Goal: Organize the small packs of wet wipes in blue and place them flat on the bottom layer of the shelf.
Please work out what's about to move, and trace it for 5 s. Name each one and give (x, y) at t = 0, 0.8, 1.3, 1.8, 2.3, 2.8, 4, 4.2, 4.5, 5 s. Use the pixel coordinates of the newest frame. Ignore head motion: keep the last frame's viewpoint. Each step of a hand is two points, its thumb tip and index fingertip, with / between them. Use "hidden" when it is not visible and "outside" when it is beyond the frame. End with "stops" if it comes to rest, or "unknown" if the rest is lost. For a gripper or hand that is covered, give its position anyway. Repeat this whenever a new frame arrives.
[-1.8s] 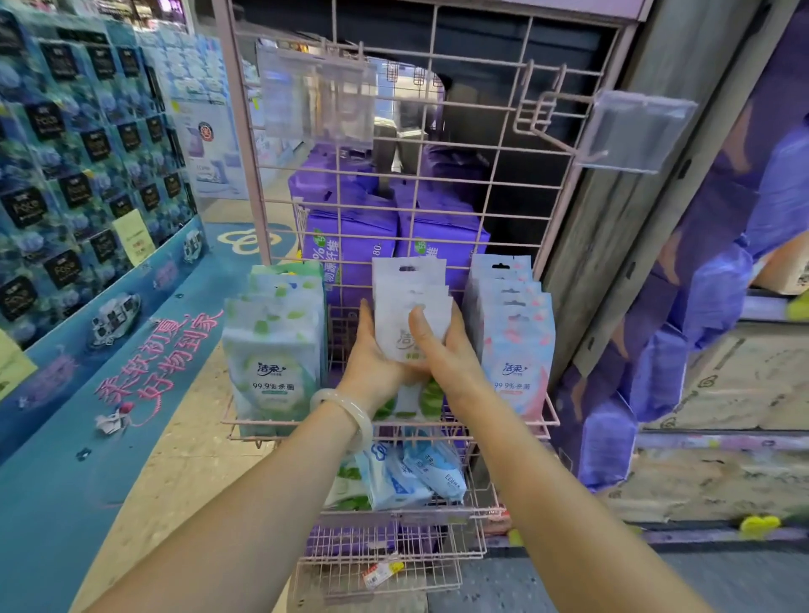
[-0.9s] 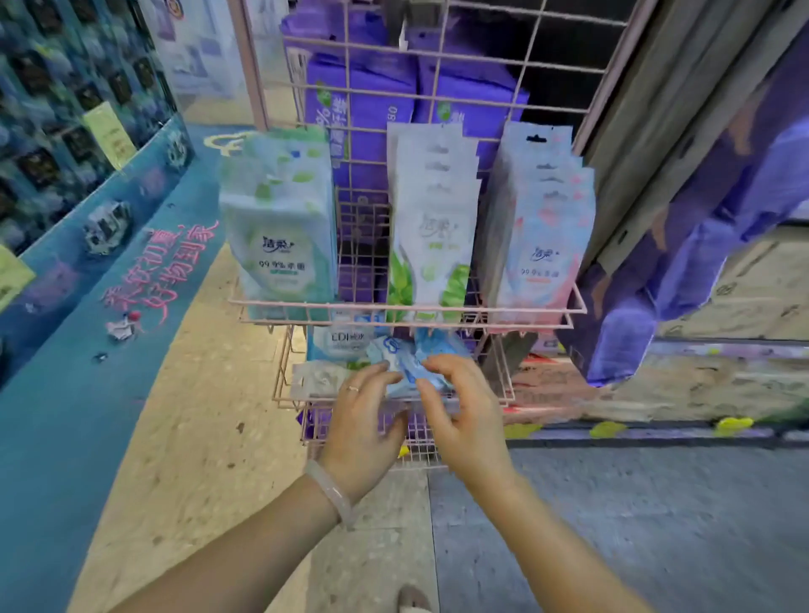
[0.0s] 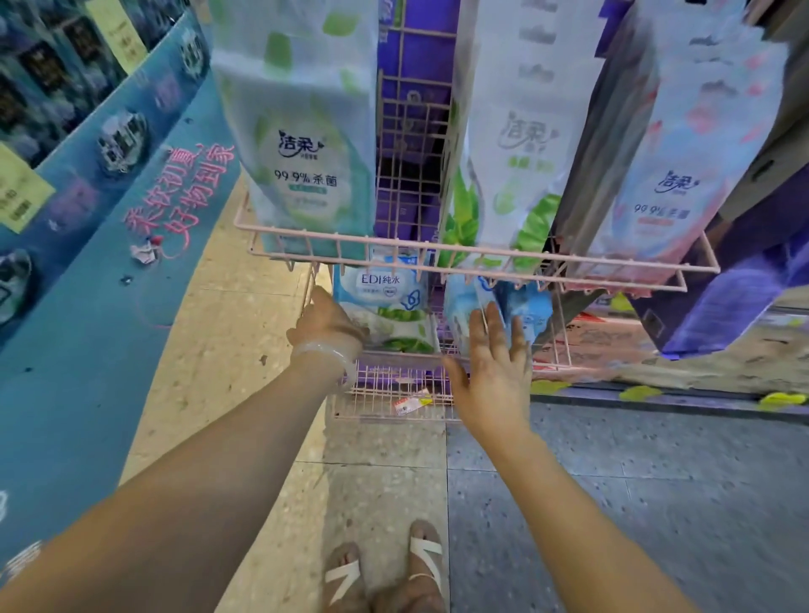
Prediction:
white wet wipes pack with green leaves: (386, 329) (376, 306) (349, 336) (581, 126) (547, 139) (522, 150) (521, 154) (522, 165) stops
small blue EDI wipes pack: (470, 310) (444, 300) (458, 321) stops
left hand: (367, 324)/(327, 307) (337, 294)/(336, 302) (310, 331)/(315, 329) (504, 181)/(524, 108) (519, 175)/(483, 135) (520, 205)/(500, 93) (509, 180)/(459, 60) (376, 128)/(379, 49) (296, 165)/(278, 58) (365, 255)/(380, 217)
right hand: (446, 351)/(476, 308) (408, 358)/(434, 306) (367, 352)/(380, 325) (523, 215)/(578, 149) (515, 165)/(528, 142) (497, 136)/(536, 107) (555, 66)/(584, 72) (495, 23)/outside (335, 118)/(361, 78) (436, 296)/(419, 284)

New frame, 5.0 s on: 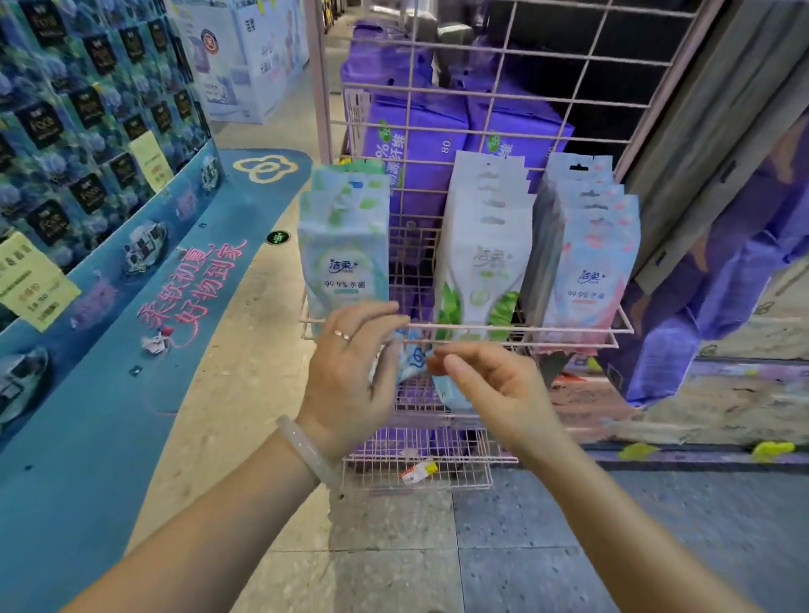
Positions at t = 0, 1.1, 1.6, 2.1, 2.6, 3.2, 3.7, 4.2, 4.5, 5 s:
small blue EDI wipes pack: (453, 393) (449, 375) (396, 385) (391, 401) (396, 408) (400, 409) (402, 411) (404, 411) (410, 411) (411, 415)
small blue EDI wipes pack: hidden (495, 375) (461, 374) (466, 377) (479, 361) (478, 359) (502, 361) (482, 358) (478, 356) (474, 358)
left hand: (391, 334)/(400, 310) (432, 364)/(419, 362) (371, 392)/(367, 387) (363, 407)/(362, 401) (367, 410)/(368, 404) (371, 413)/(369, 406) (374, 414)/(372, 408) (376, 416)/(376, 408) (382, 416)/(383, 406) (389, 422)/(386, 409)
right hand: (440, 359)/(429, 352) (486, 394)/(496, 376) (467, 404)/(461, 360) (482, 406)/(472, 352) (489, 390)/(497, 369) (482, 381)/(495, 359) (438, 394)/(439, 348) (484, 381)/(494, 350) (493, 369)/(495, 345) (486, 380)/(489, 337)

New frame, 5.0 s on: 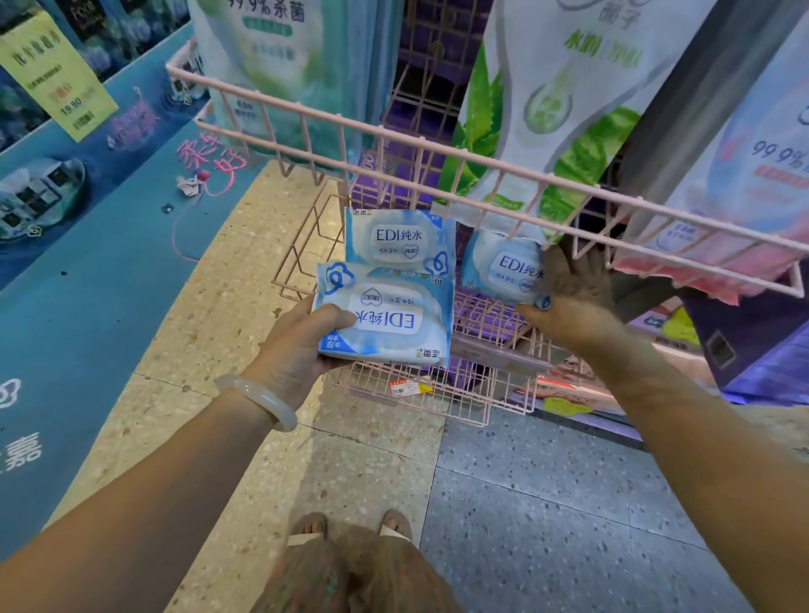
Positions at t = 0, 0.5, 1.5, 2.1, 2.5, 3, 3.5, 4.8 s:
small blue EDI wipes pack: (399, 240) (399, 240) (399, 236) (386, 223) (386, 223) (386, 223) (386, 223) (407, 232)
small blue EDI wipes pack: (383, 316) (383, 314) (373, 320) (453, 286) (450, 290) (441, 270) (466, 297) (456, 297)
small blue EDI wipes pack: (507, 267) (505, 266) (537, 266) (537, 266) (537, 266) (537, 266) (537, 266) (517, 269)
left hand: (353, 317)/(355, 300) (352, 317)/(357, 297) (339, 323)/(347, 305) (436, 255)/(406, 252) (425, 274)/(401, 270) (435, 251)/(395, 220) (443, 248)/(415, 245) (392, 242)/(365, 235)
right hand: (516, 305)/(542, 247) (501, 302)/(535, 243) (432, 269)/(436, 222) (482, 296)/(498, 288) (475, 288)/(498, 280) (442, 303)/(457, 291) (496, 284)/(501, 311) (541, 265)/(551, 272)

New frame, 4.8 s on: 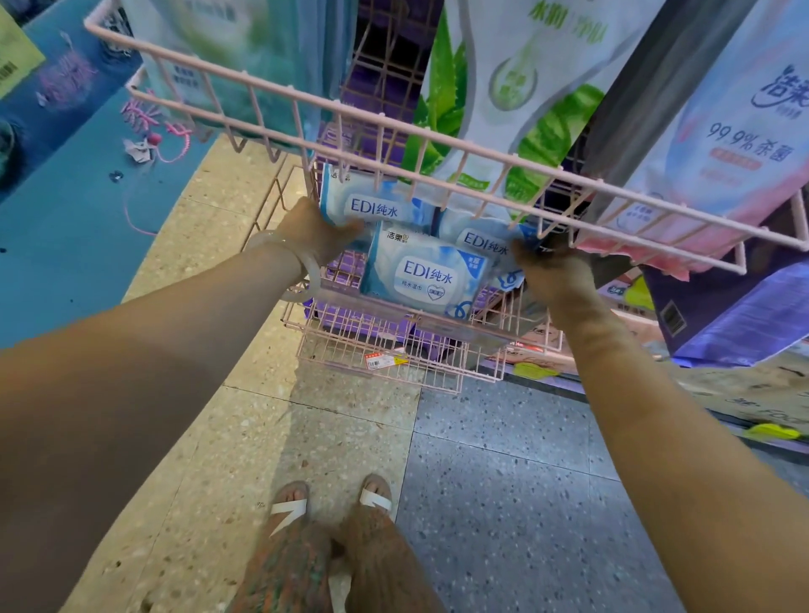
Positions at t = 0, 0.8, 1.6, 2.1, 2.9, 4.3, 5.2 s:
small blue EDI wipes pack: (375, 209) (375, 207) (380, 211) (377, 208) (336, 210) (312, 229) (310, 224)
small blue EDI wipes pack: (425, 273) (425, 273) (425, 273) (425, 273) (424, 275) (416, 231) (413, 251)
small blue EDI wipes pack: (487, 244) (488, 236) (488, 240) (496, 245) (539, 249) (487, 253) (490, 266)
left hand: (361, 217)/(333, 209) (354, 185)/(324, 170) (359, 261)/(363, 157) (355, 240)/(354, 159) (361, 220)/(288, 166) (442, 278)/(427, 207) (403, 273)/(380, 217)
right hand: (510, 239)/(521, 245) (500, 230)/(518, 241) (484, 296)/(519, 222) (505, 290)/(523, 218) (410, 278)/(439, 219) (477, 289)/(515, 225) (465, 295)/(503, 245)

